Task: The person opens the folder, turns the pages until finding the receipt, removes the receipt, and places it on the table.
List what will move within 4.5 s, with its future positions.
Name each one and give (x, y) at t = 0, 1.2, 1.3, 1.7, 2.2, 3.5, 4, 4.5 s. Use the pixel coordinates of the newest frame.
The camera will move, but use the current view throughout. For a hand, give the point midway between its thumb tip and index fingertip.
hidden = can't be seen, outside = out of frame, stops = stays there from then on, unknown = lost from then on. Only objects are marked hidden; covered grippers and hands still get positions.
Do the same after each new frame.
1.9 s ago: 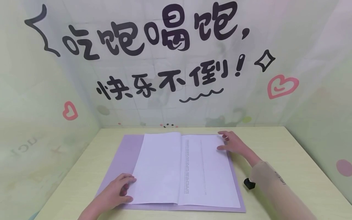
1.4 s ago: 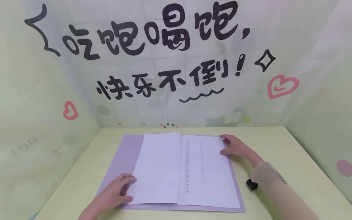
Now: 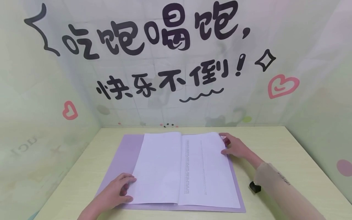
white printed paper sheet: (207, 167) (203, 161) (202, 160) (197, 158) (189, 158) (158, 162) (155, 166) (156, 169)
left hand: (130, 190) (130, 189) (130, 189) (130, 189) (131, 190) (130, 187) (129, 186) (127, 182)
right hand: (215, 142) (208, 126) (207, 123) (198, 119) (185, 115) (147, 127) (142, 138) (143, 144)

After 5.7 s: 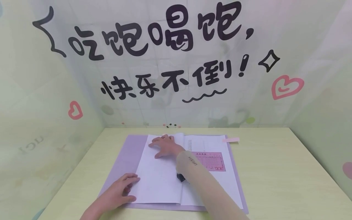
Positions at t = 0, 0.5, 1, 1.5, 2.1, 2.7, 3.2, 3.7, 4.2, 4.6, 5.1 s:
right hand: (147, 151) (148, 151) (148, 150) (154, 143) (177, 138) (202, 144) (212, 153) (214, 159) stops

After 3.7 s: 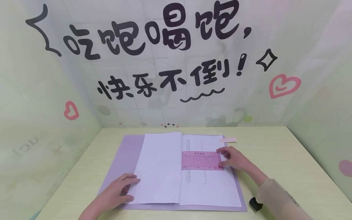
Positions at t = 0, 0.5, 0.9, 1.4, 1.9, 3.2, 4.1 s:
pink paper receipt: (202, 161) (202, 161) (202, 161) (202, 160) (203, 159) (242, 161) (258, 162)
right hand: (213, 158) (213, 159) (213, 160) (212, 158) (213, 156) (254, 159) (270, 161)

